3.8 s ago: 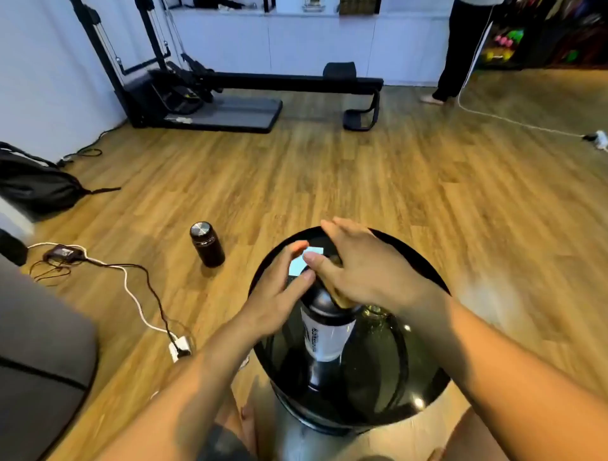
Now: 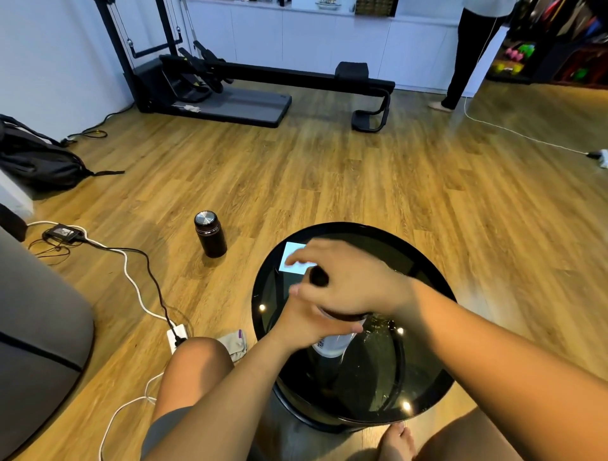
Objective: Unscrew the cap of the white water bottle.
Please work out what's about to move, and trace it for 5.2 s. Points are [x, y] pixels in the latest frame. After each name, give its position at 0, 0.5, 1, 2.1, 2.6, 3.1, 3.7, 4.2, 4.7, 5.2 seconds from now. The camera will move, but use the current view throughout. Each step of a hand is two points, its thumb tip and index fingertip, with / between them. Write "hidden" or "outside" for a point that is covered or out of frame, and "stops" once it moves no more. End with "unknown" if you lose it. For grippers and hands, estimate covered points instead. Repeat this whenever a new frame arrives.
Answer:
right hand: [294, 282]/[290, 266] [297, 274]/[303, 269] [286, 286]/[295, 283] [309, 253]/[323, 252] unknown

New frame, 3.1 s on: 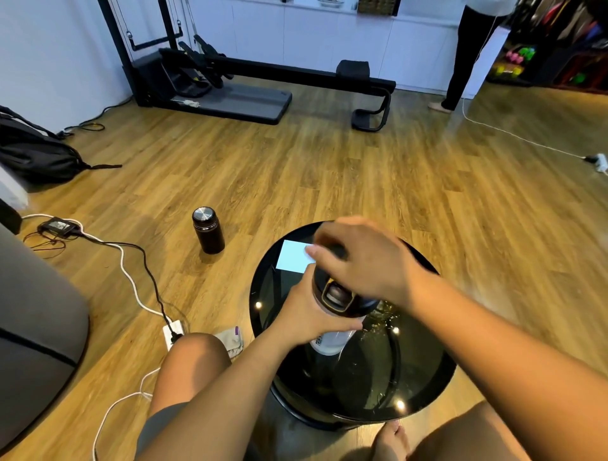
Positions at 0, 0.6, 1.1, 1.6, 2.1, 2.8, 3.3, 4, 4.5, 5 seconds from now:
left hand: [353, 329]/[334, 278] [356, 327]/[335, 276] [357, 327]/[333, 273] [352, 324]/[332, 274] [355, 331]/[342, 287] [359, 329]/[342, 279] [361, 328]/[342, 276] [361, 331]/[340, 281] stops

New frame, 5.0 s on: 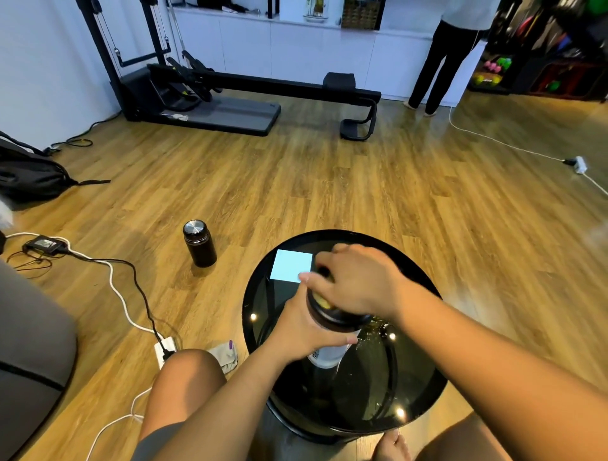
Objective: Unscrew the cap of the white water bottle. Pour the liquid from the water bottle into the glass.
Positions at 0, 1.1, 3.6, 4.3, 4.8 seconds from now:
translucent white shaker bottle: [328, 348] [328, 349] [334, 345] [354, 316] [349, 287]
black bottle cap with gold flip top: [337, 301] [332, 300] [333, 293] [449, 327] [425, 330]
left hand: [350, 340]/[335, 292] [362, 342]/[340, 300] [350, 334]/[331, 288] [369, 320]/[361, 269] [357, 310]/[369, 256]
right hand: [294, 275]/[319, 279] [271, 294]/[300, 300] [315, 316]/[310, 248] [472, 311]/[443, 304] [445, 313]/[421, 310]

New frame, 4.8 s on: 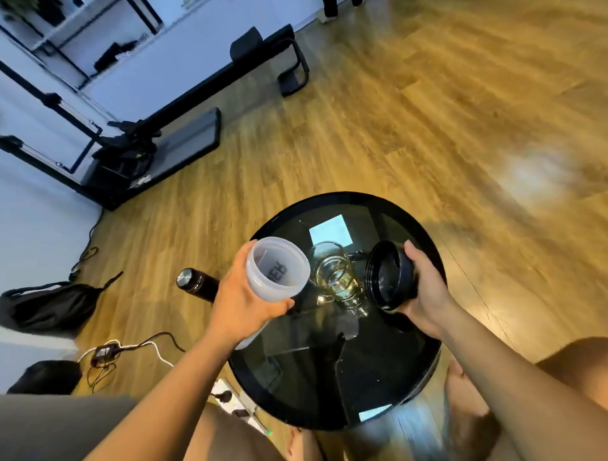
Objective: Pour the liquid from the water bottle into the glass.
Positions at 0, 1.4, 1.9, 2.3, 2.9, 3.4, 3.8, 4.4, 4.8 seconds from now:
translucent white shaker bottle: [265, 290] [250, 282] [249, 282] stops
left hand: [292, 306]/[268, 246] [286, 299]/[276, 239] [287, 301]/[276, 238] [285, 300]/[275, 236] stops
right hand: [399, 248]/[382, 253] [391, 252]/[375, 260] [391, 252]/[374, 260] [391, 252]/[374, 259] [390, 252]/[373, 259] [369, 269]/[373, 249] [415, 237]/[374, 253] [410, 235]/[373, 253] [407, 238]/[371, 255]

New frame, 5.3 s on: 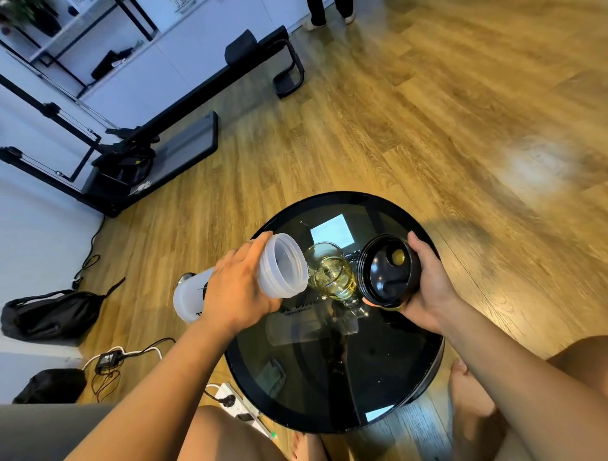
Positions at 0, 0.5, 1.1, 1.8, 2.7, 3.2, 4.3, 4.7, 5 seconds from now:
translucent white shaker bottle: [242, 280] [242, 279] [240, 276] [239, 272] [235, 267] [232, 257] [251, 215] [251, 216] [247, 221]
left hand: [280, 298]/[271, 235] [279, 297]/[269, 233] [277, 294]/[267, 229] [278, 292]/[268, 226] [277, 288]/[271, 222] [276, 285]/[277, 218] [281, 261]/[321, 216] [280, 263]/[322, 218] [282, 262]/[313, 212]

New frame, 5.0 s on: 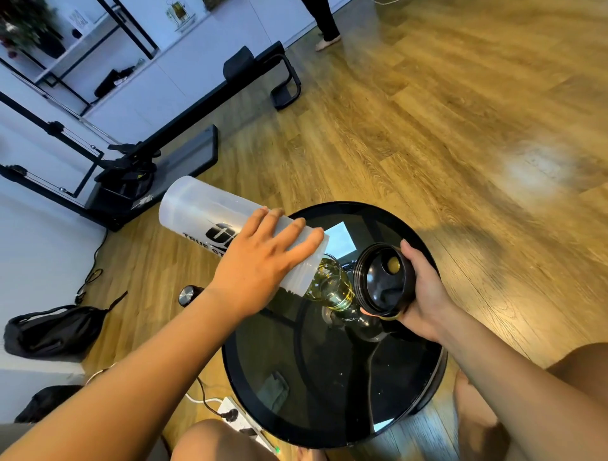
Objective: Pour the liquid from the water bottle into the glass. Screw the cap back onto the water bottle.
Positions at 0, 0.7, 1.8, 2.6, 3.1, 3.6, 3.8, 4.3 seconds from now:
translucent white shaker bottle: [242, 235] [238, 251] [238, 321] [242, 376] [254, 386] [249, 376] [245, 381] [248, 381]
black bottle cap with gold flip top: [384, 279] [383, 281] [391, 293] [379, 366] [179, 366] [196, 371] [192, 365] [188, 366]
left hand: [278, 275]/[307, 225] [281, 287]/[298, 232] [266, 318]/[204, 281] [270, 376]/[206, 341] [267, 370]/[205, 338] [270, 372]/[213, 338] [240, 365]/[227, 342] [272, 380]/[219, 337]
right hand: [394, 245]/[364, 262] [393, 246]/[364, 263] [397, 259]/[375, 274] [364, 333]/[362, 332] [156, 413]/[162, 329] [192, 414]/[182, 347] [183, 406]/[179, 334] [173, 412]/[182, 333]

